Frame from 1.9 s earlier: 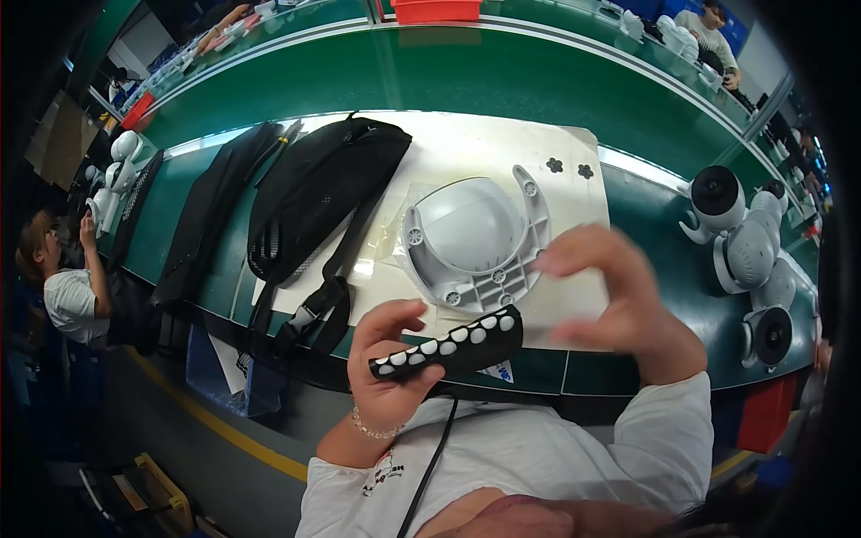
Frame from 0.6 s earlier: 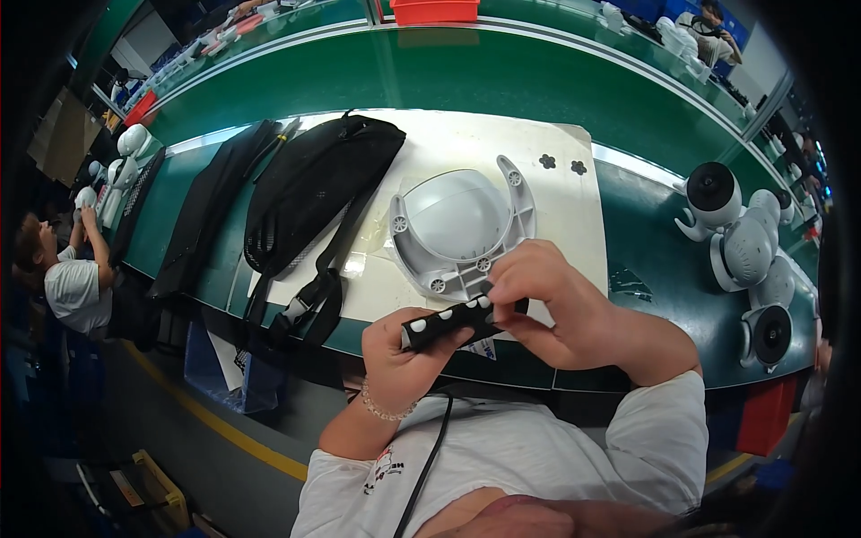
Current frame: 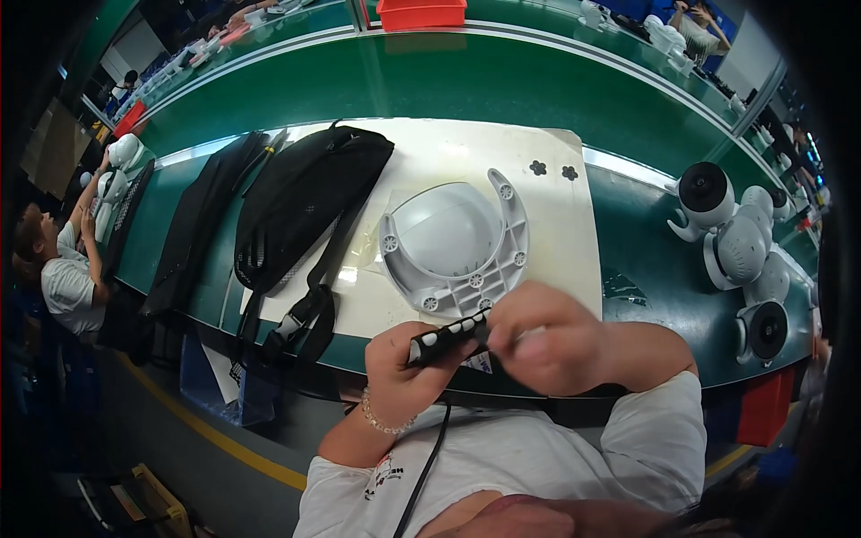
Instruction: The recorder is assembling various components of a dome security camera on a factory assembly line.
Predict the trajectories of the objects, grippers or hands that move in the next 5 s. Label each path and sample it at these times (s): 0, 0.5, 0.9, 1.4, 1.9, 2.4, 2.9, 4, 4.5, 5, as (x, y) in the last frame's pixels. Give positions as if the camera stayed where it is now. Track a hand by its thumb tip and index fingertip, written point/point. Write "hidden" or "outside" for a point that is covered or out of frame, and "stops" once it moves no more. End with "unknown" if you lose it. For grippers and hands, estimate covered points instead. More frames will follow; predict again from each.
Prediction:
black adhesive pad sheet: (451, 338) (463, 343) (469, 340) (467, 343) (467, 346) (477, 333) (468, 336) (464, 325) (466, 325) (458, 324)
white dome camera with curved base: (453, 245) (449, 244) (449, 246) (448, 247) (449, 244) (440, 243) (429, 249) (441, 237) stops
small round black pad: hidden (508, 202) (509, 203) hidden hidden hidden hidden (513, 176) stops
small round black pad: hidden (509, 144) (512, 146) (483, 197) (493, 191) (451, 217) (423, 222) (420, 210) stops
small round black pad: hidden (535, 109) (544, 128) (496, 244) (520, 217) (453, 121) (409, 128) (458, 276) (449, 278) (448, 280)
left hand: (464, 348)/(451, 339) (462, 358)/(446, 339) (467, 353)/(454, 332) (466, 354)/(453, 333) (461, 355)/(448, 340) (458, 346)/(464, 324) (464, 335)/(455, 325) (459, 324)/(452, 314) stops
right hand: (497, 338)/(497, 328) (526, 198)/(538, 108) (528, 207)/(535, 133) (511, 261)/(491, 243) (530, 240)/(499, 205) (461, 222)/(457, 118) (442, 221)/(412, 138) (469, 285)/(473, 274) (461, 280)/(464, 273) (472, 303)/(459, 275)

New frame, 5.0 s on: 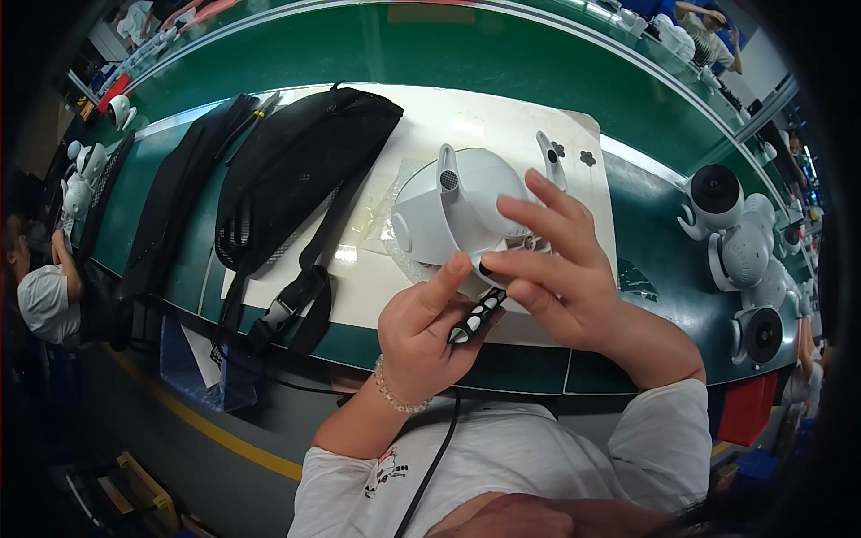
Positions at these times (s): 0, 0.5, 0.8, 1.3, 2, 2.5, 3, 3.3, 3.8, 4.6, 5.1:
black adhesive pad sheet: (478, 315) (464, 325) (485, 329) (493, 335) (494, 327) (486, 340) (507, 322) (491, 320) (481, 325) (480, 313) (480, 313)
white dome camera with curved base: (461, 218) (472, 213) (471, 212) (489, 214) stops
small round black pad: (448, 179) (445, 176) (435, 178) (441, 180) (441, 180) (441, 180) (436, 184) (432, 187) (435, 188) (432, 177) (434, 177)
left hand: (483, 314)/(471, 310) (477, 320)/(470, 300) (469, 333)/(469, 317) (489, 348)/(474, 311) (482, 337)/(470, 327) (494, 343)/(478, 345) (490, 333)/(489, 318) (480, 323)/(483, 306) (478, 321)/(479, 300) (478, 312)/(466, 301) (479, 313)/(472, 300)
right hand: (508, 296)/(493, 261) (499, 331)/(492, 310) (504, 343)/(509, 332) (516, 347)/(537, 317) (533, 327)/(548, 285) (522, 351)/(539, 337) (545, 259)/(577, 163) (544, 261)/(570, 167) (546, 286)/(566, 271) (541, 283)/(556, 200) (543, 286)/(557, 209)

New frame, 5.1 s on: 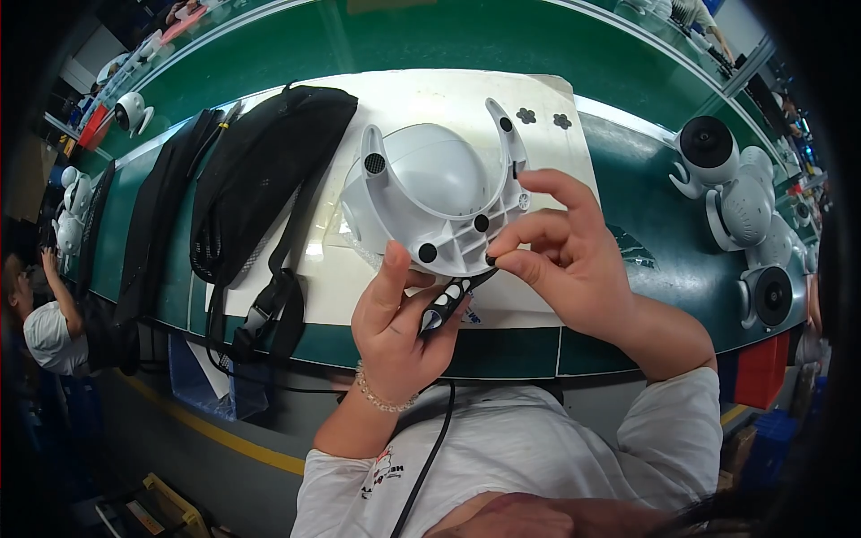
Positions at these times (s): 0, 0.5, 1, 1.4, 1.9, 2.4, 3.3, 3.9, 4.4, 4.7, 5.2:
black adhesive pad sheet: (451, 299) (447, 295) (447, 296) (446, 297) (445, 299) (448, 305) (476, 312) (465, 309) (470, 299) (489, 370) (448, 313)
white dome camera with curved base: (430, 196) (437, 199) (440, 197) (442, 196) (445, 194) (466, 183) (598, 16) (705, 69) stops
white dome camera with curved base: (705, 153) (705, 153) (705, 153) (705, 153) (705, 153) (705, 153) (705, 153) (717, 159) (678, 158) (506, 205) (438, 199)
right hand: (512, 264)/(517, 178) (527, 288)/(499, 271) (532, 207)/(531, 201) (534, 203)/(527, 201) (540, 226)/(530, 206) (522, 196)/(495, 185) (570, 70)/(581, 75) (674, 190)/(681, 185) (684, 170)/(690, 173) (547, 81)/(534, 114) (539, 256)/(545, 190)

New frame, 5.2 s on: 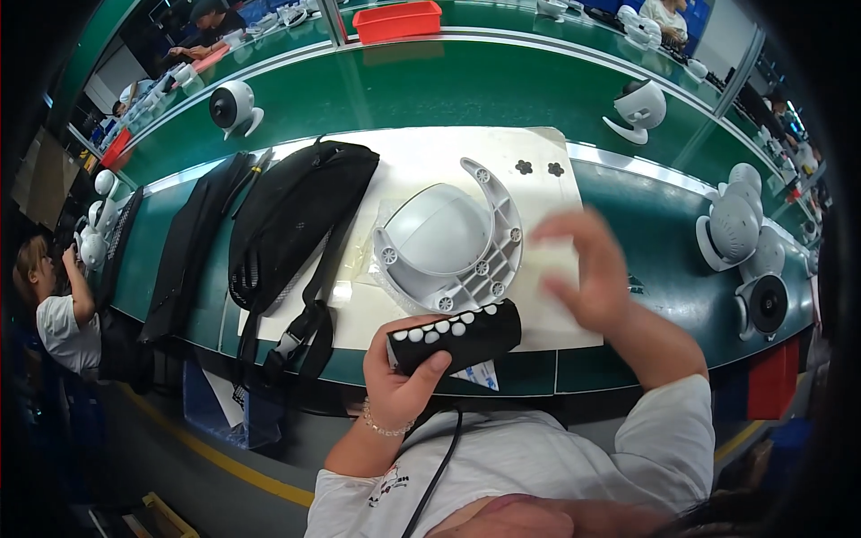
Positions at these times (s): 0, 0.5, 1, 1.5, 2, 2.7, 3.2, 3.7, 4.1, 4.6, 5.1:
black adhesive pad sheet: (455, 336) (471, 344) (468, 343) (468, 340) (468, 336) (464, 341) (462, 346) (453, 356) (450, 351) (463, 346) (463, 346)
white dome camera with curved base: (448, 242) (448, 242) (448, 242) (448, 242) (448, 242) (448, 242) (441, 241) (438, 246) (443, 244) (425, 259) (417, 255)
left hand: (448, 358)/(429, 325) (461, 353)/(445, 344) (458, 356)/(436, 344) (463, 353)/(442, 349) (458, 352)/(437, 345) (456, 355)/(435, 343) (454, 354)/(434, 347) (447, 353)/(442, 345) (447, 348)/(436, 343) (456, 346)/(446, 339) (450, 356)/(451, 334)
right hand: (526, 286)/(527, 233) (513, 345)/(506, 302) (527, 330)/(532, 321) (511, 332)/(504, 298) (517, 333)/(525, 308) (517, 301)/(537, 253) (499, 185)/(500, 106) (505, 220)/(479, 195) (519, 195)/(527, 109) (426, 256)/(385, 195) (436, 256)/(382, 228)

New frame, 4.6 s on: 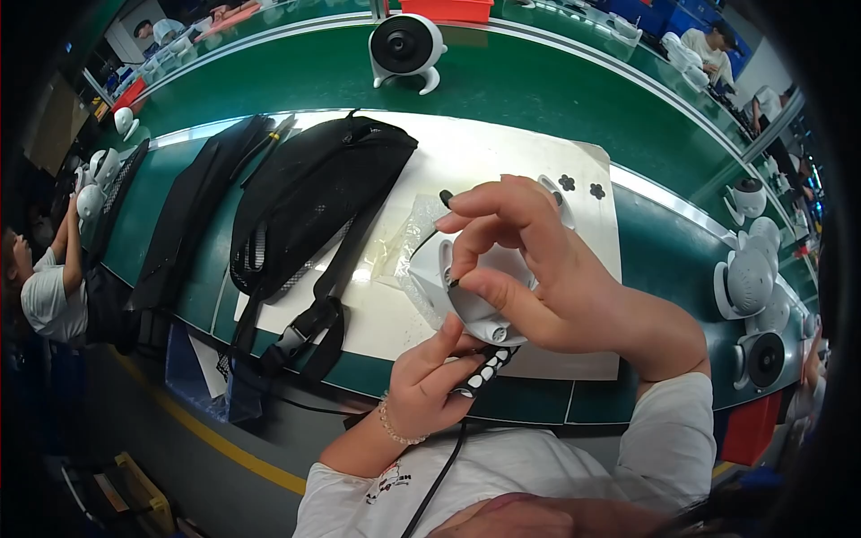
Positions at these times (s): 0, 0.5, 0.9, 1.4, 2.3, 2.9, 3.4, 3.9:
white dome camera with curved base: (471, 276) (464, 269) (472, 256) (482, 261) (485, 257) stops
right hand: (482, 278)/(456, 204) (495, 281)/(457, 250) (504, 321)/(468, 303) (511, 333)/(518, 326) (513, 351)/(520, 339) (510, 327)/(510, 319) (511, 363)/(498, 321) (507, 381)/(503, 360)

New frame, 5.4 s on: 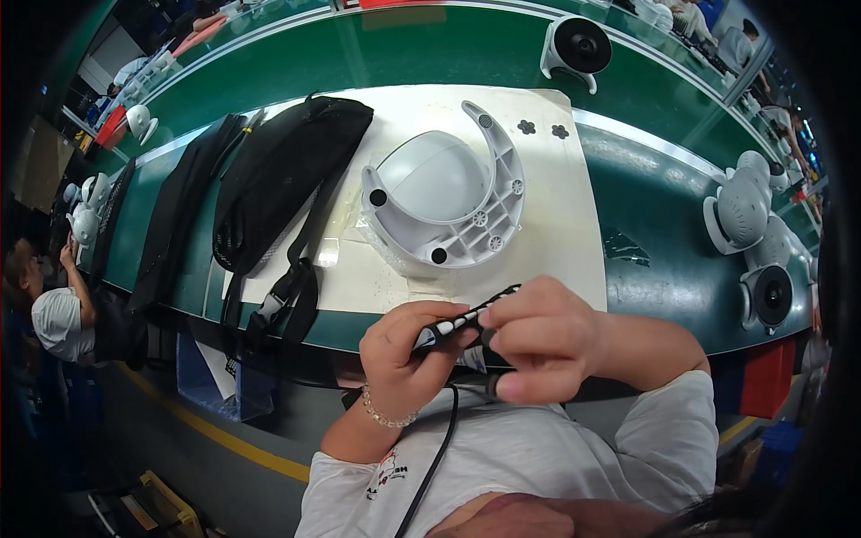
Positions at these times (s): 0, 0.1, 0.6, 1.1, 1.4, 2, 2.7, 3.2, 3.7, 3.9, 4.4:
black adhesive pad sheet: (461, 320) (454, 312) (464, 304) (462, 303) (461, 300) (439, 321) (423, 308) (458, 298) stops
white dome camera with curved base: (441, 195) (441, 195) (436, 199) (436, 201) (438, 198) (419, 225) (396, 218) (437, 198) stops
white dome camera with curved base: (577, 51) (577, 51) (577, 51) (577, 51) (577, 51) (638, 72) (669, 126) (667, 148) stops
left hand: (461, 331)/(445, 316) (453, 326)/(432, 315) (461, 311)/(444, 303) (454, 311)/(442, 300) (453, 308)/(441, 298) (420, 337)/(400, 324) (412, 323)/(390, 297) (447, 306)/(432, 298) stops
right hand: (491, 377)/(491, 365) (501, 385)/(496, 373) (501, 231)/(524, 146) (501, 256)/(497, 238) (519, 265)/(506, 241) (568, 94)/(580, 62) (621, 168)/(634, 131) (552, 227)/(553, 159) (516, 257)/(511, 196) (517, 257)/(514, 210) (533, 274)/(526, 237)

